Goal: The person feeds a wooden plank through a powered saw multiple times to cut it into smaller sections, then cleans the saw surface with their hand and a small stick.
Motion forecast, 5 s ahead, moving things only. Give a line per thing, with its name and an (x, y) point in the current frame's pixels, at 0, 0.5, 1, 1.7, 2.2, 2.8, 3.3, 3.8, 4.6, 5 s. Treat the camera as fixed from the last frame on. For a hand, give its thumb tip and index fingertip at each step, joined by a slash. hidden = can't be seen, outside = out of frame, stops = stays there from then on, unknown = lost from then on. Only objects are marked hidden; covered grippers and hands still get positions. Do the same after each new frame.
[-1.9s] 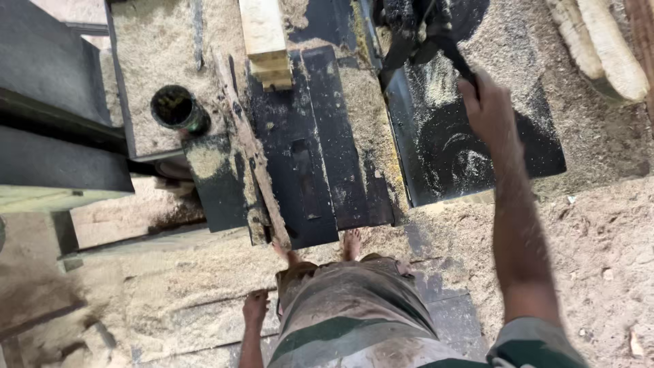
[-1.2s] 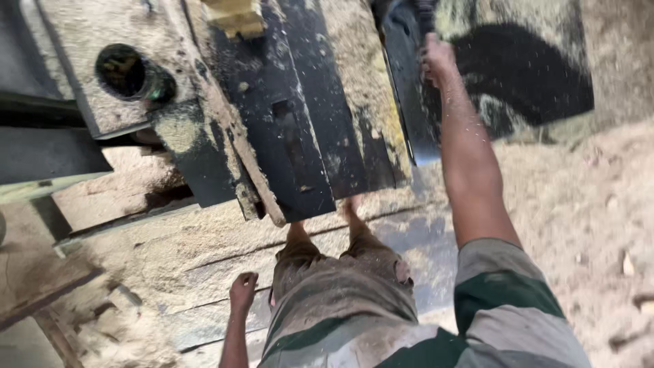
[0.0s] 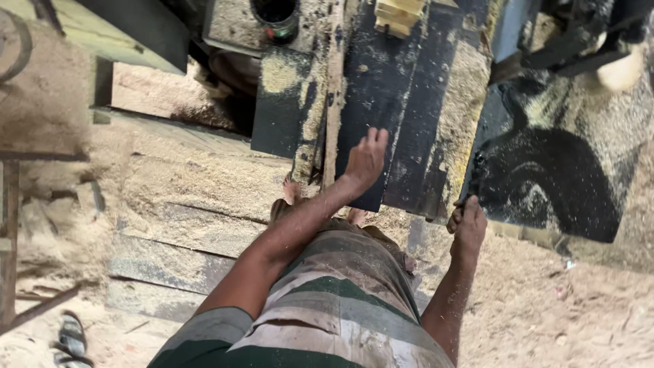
black-handled brush: (473, 187) (305, 51) hidden hidden hidden hidden hidden hidden hidden hidden
flat dark metal scraper: (376, 121) (133, 83) (143, 65) (185, 58) (212, 54) outside outside outside hidden hidden
left hand: (379, 141)/(379, 139) (263, 144)/(267, 141) (207, 110)/(210, 116) (236, 62)/(226, 72) (200, 74)/(207, 81) outside unknown
right hand: (475, 198)/(458, 207) (317, 65)/(314, 86) (318, 72)/(329, 72) (354, 125)/(368, 117) (360, 124)/(374, 117) (366, 110)/(379, 100) (363, 112)/(377, 102) (368, 115)/(382, 101) (384, 114)/(396, 102) (386, 113)/(398, 102)

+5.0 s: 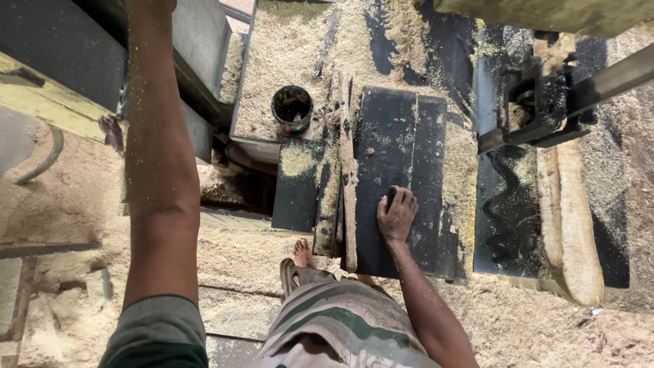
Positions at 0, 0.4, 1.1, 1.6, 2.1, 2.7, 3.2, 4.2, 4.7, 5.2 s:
left hand: (193, 31)/(199, 53) (296, 18)/(307, 45) (509, 109)/(506, 68) (513, 116)/(515, 93) (446, 86)/(482, 96) (453, 83)/(483, 92) (440, 85)/(477, 103) (500, 116)/(496, 95) (497, 117)/(493, 100) (468, 125)/(455, 121)
right hand: (386, 199)/(396, 189) (377, 205)/(388, 194) (391, 221)/(407, 206) (385, 220)/(402, 206) (384, 223)/(401, 208) (385, 224)/(402, 209) (388, 222)/(404, 207) (389, 222)/(407, 207) (389, 225)/(404, 210) (384, 231)/(399, 216)

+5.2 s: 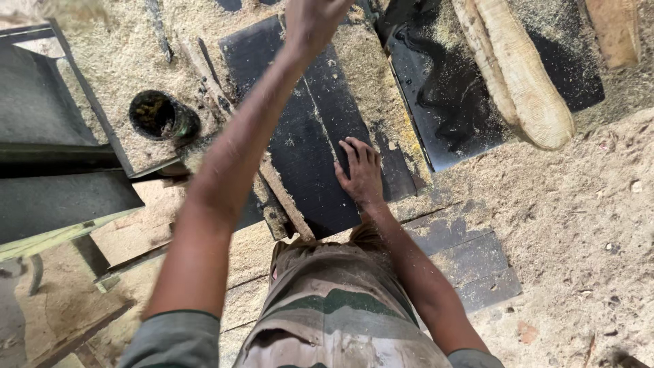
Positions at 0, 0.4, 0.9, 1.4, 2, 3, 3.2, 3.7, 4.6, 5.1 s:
long pale wooden plank: (521, 70) (521, 70) (521, 70) (521, 70) (521, 70) (488, 23) (481, 60) (445, 172) (412, 122) (397, 85)
left hand: outside (324, 117)/(302, 105) (349, 184)/(330, 173) (375, 211)/(363, 200) (399, 232)/(385, 219) (408, 238)/(391, 238) (431, 197)/(417, 193) (467, 265)/(461, 258) (454, 207)/(425, 196) (419, 134)/(393, 126)
right hand: (336, 163)/(343, 140) (391, 103)/(390, 99) (397, 80)/(403, 71) (440, 148)/(440, 144) (507, 177)/(499, 174) (460, 78)/(507, 25) (453, 108)/(504, 65) (481, 223)/(486, 204) (461, 169)/(461, 150) (430, 95)/(435, 80)

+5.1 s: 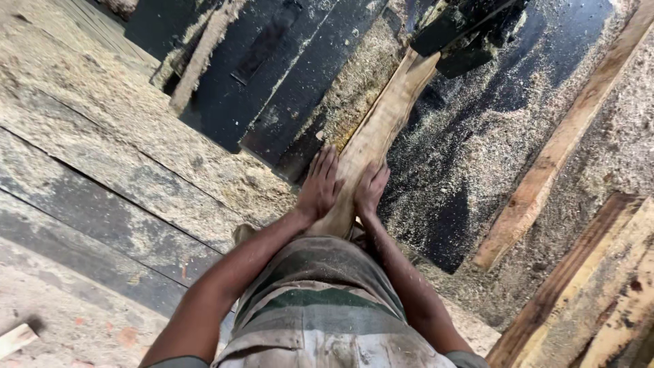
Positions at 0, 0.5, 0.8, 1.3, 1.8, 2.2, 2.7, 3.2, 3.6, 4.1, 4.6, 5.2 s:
long pale wooden plank: (378, 133) (375, 136) (387, 124) (400, 115) (414, 84) (418, 174) stops
left hand: (343, 180)/(334, 153) (336, 176)/(338, 165) (324, 193)/(333, 189) (322, 196)/(334, 190) (328, 189)/(340, 188) (333, 212)/(342, 208) (338, 234)/(346, 226) (345, 235)/(353, 225) (350, 237)/(358, 224) (350, 235)/(358, 224) (348, 232)/(360, 223) (350, 229)/(362, 220)
right hand: (374, 165)/(384, 160) (377, 160)/(396, 159) (382, 173)/(395, 174) (395, 160)/(411, 158) (424, 106)/(438, 105) (386, 162)/(377, 156) (356, 226)/(353, 216) (361, 226)/(359, 216) (361, 227)/(362, 218) (363, 228)/(363, 218) (353, 229)/(361, 218) (367, 226)/(366, 214)

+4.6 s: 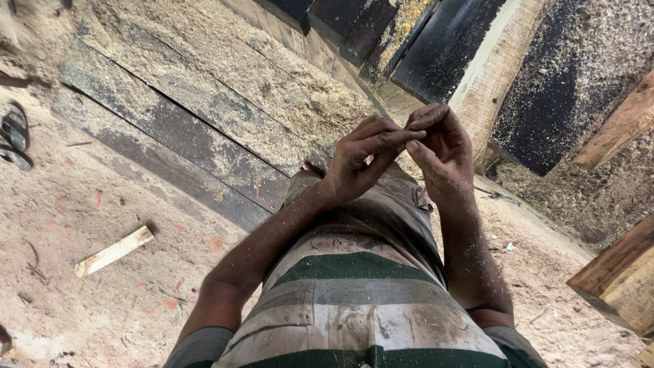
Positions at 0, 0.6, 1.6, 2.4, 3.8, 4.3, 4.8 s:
long pale wooden plank: (490, 74) (490, 74) (413, 117) (404, 51) outside outside outside
left hand: (404, 148)/(418, 134) (406, 144)/(421, 131) (337, 200)/(328, 203) (341, 149)/(328, 137) (367, 104)/(373, 76) (416, 9)/outside (357, 131)/(354, 122)
right hand: (409, 143)/(420, 130) (427, 140)/(425, 128) (385, 171)/(399, 168) (382, 112)/(396, 107) (422, 81)/(420, 81) outside outside

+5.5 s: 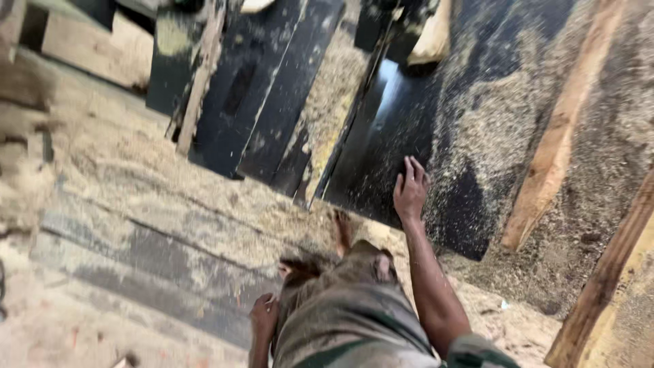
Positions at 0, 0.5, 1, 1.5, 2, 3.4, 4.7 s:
long pale wooden plank: (433, 33) (433, 33) (339, 211) (315, 170) (339, 121) (363, 76) (389, 14)
left hand: (277, 287)/(271, 285) (291, 242)/(284, 228) (275, 316)/(275, 304) (266, 284)/(268, 282) (308, 231)/(289, 196) (331, 144)/(327, 122) (268, 232)/(262, 226)
right hand: (402, 165)/(410, 153) (376, 148)/(416, 138) (296, 261)/(334, 249) (275, 223)/(309, 201) (297, 188)/(335, 176) (365, 111)/(369, 111) (417, 157)/(452, 164)

